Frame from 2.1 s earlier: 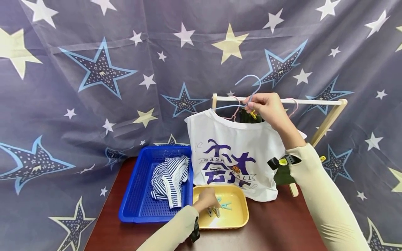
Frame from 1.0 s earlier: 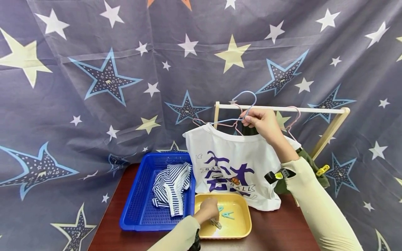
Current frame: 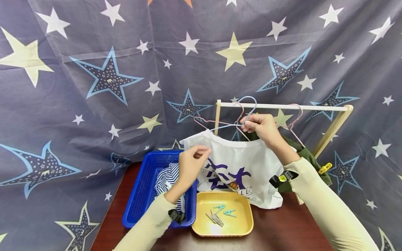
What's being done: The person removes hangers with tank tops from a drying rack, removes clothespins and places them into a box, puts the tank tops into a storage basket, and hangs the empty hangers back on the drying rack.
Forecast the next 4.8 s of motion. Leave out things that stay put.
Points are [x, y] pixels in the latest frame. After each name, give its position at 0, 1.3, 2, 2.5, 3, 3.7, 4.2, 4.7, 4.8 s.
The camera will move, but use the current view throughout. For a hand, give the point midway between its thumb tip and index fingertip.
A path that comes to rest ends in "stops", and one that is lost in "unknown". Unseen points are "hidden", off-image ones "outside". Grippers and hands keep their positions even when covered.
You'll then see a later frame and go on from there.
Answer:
white tank top with purple print: [234, 169] [230, 174] [230, 168] [228, 167] [227, 166] [229, 165] stops
light blue wire hanger: [242, 125] [234, 136] [236, 128] [239, 127] [239, 128] [245, 126] stops
left hand: [205, 150] [196, 148] [193, 137] [187, 136] [182, 136] [174, 136] [184, 137] [180, 139] [179, 139]
right hand: [237, 123] [228, 134] [230, 127] [234, 126] [234, 127] [239, 124] [239, 121] stops

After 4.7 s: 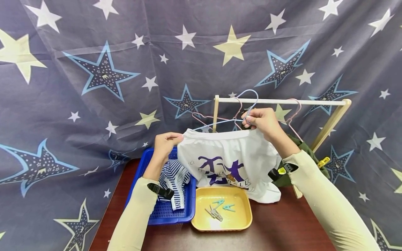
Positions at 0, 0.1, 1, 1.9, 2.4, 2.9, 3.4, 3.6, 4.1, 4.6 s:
white tank top with purple print: [227, 159] [226, 159] [227, 160] [227, 161] [224, 161] [220, 162] [219, 162] [218, 161] [217, 153] [216, 143]
light blue wire hanger: [244, 120] [245, 119] [241, 114] [242, 102] [242, 97] [245, 94] [254, 96] [259, 98] [262, 104] [267, 110]
left hand: [178, 136] [177, 136] [183, 127] [188, 120] [190, 122] [189, 125] [188, 124] [188, 122] [189, 111] [186, 90]
right hand: [238, 117] [239, 116] [236, 112] [238, 102] [238, 96] [240, 92] [251, 95] [254, 96] [259, 103] [262, 109]

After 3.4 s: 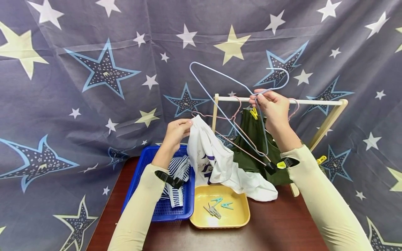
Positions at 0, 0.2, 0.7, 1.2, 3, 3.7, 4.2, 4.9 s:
white tank top with purple print: [219, 160] [218, 159] [216, 151] [215, 141] hidden hidden hidden [165, 132]
light blue wire hanger: [254, 96] [258, 97] [261, 103] [265, 109] [258, 114] [255, 114] stops
left hand: [188, 122] [188, 120] [189, 110] [187, 88] unknown
right hand: [250, 94] [254, 95] [258, 103] [261, 108] [255, 113] [252, 114] stops

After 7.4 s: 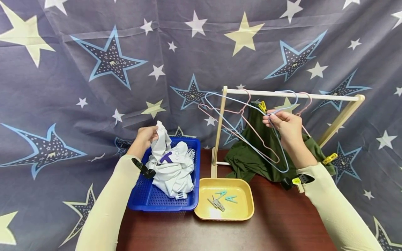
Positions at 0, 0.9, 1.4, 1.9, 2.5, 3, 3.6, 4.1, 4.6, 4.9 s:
light blue wire hanger: [266, 115] [267, 117] [266, 118] [268, 118] [275, 116] [293, 110] [318, 104] [327, 105] [325, 109] [311, 112]
left hand: [155, 128] [162, 155] [162, 161] [159, 163] [162, 162] [161, 160] [162, 151] [187, 158] [194, 170] [195, 170]
right hand: [262, 115] [262, 116] [261, 118] [263, 117] [272, 116] [288, 109] [312, 103] [322, 102] [319, 108] [306, 110]

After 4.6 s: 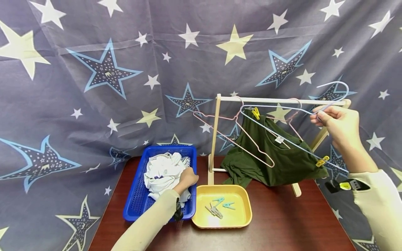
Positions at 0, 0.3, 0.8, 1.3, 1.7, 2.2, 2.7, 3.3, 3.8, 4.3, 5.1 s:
light blue wire hanger: [313, 114] [300, 116] [277, 119] [261, 119] [249, 117] [237, 116] [231, 117] [226, 117] stops
right hand: [308, 112] [296, 115] [272, 119] [254, 119] [243, 116] [232, 115] [226, 115] [222, 118] stops

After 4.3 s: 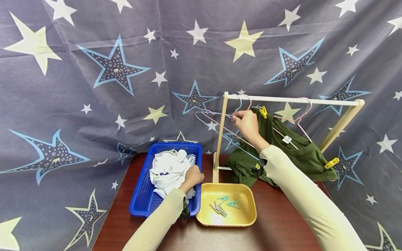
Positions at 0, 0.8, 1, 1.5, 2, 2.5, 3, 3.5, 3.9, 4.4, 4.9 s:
dark green tank top: [284, 149] [284, 149] [284, 149] [284, 149] [284, 149] [284, 149] [284, 149] [284, 149] [284, 149] [275, 153] [276, 151]
right hand: [227, 117] [229, 117] [231, 115] [255, 97] [301, 94] [301, 115] [289, 122] [289, 123] [286, 123] [288, 121] [291, 117]

